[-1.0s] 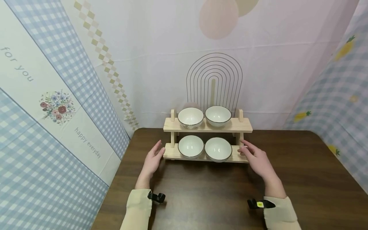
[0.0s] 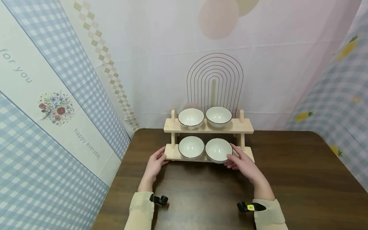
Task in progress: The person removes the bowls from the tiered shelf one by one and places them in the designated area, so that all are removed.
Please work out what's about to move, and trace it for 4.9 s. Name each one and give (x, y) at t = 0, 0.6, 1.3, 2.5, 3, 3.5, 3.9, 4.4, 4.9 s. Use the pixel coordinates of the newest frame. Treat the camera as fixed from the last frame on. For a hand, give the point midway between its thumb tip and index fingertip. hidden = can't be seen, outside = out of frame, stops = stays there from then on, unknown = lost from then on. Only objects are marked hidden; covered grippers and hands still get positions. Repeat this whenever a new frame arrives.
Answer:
white bowl with dark rim: (219, 151) (219, 152) (219, 165) (200, 180) (186, 182) (176, 178) (173, 178) stops
right hand: (230, 149) (231, 150) (229, 159) (210, 171) (196, 174) (188, 173) (185, 173) stops

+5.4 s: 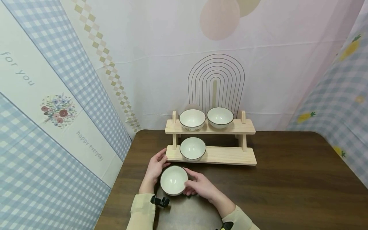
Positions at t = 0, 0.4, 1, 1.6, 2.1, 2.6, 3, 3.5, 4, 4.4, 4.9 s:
right hand: (185, 175) (185, 175) (185, 173) (197, 168) (212, 154) (207, 143) (203, 147) (203, 149) (203, 149) (203, 149) (206, 152)

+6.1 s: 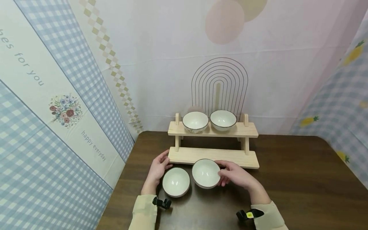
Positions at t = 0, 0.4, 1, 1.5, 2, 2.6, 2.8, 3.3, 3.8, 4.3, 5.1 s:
white bowl with dark rim: (206, 174) (208, 177) (208, 182) (206, 188) (206, 189) (206, 189) (205, 189) (206, 187) stops
right hand: (217, 166) (218, 169) (217, 172) (214, 178) (213, 179) (213, 179) (213, 178) (213, 177) (213, 177) (213, 178) (216, 171)

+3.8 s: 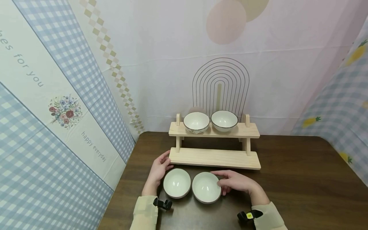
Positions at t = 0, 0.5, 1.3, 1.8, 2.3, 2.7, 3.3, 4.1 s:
left hand: (171, 155) (171, 155) (170, 153) (166, 133) (172, 124) stops
right hand: (214, 178) (215, 178) (218, 171) (237, 132) (240, 113) (236, 114) (235, 116) (237, 120)

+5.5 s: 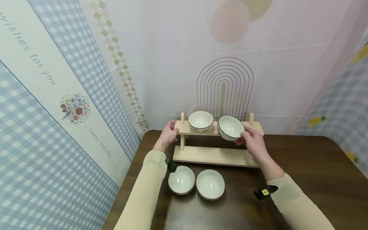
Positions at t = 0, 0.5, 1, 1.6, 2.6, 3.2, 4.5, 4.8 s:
white bowl with dark rim: (231, 128) (233, 141) (236, 162) (237, 180) (244, 187) (242, 192) (238, 198) (238, 197)
right hand: (243, 128) (245, 141) (249, 161) (249, 176) (252, 179) (251, 183) (249, 188) (249, 188)

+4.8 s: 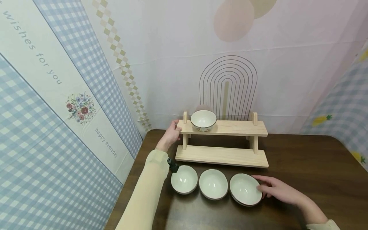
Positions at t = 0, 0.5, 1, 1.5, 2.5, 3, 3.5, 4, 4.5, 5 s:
right hand: (255, 181) (257, 175) (254, 162) (245, 151) (227, 132) (222, 117) (217, 113) (215, 114) stops

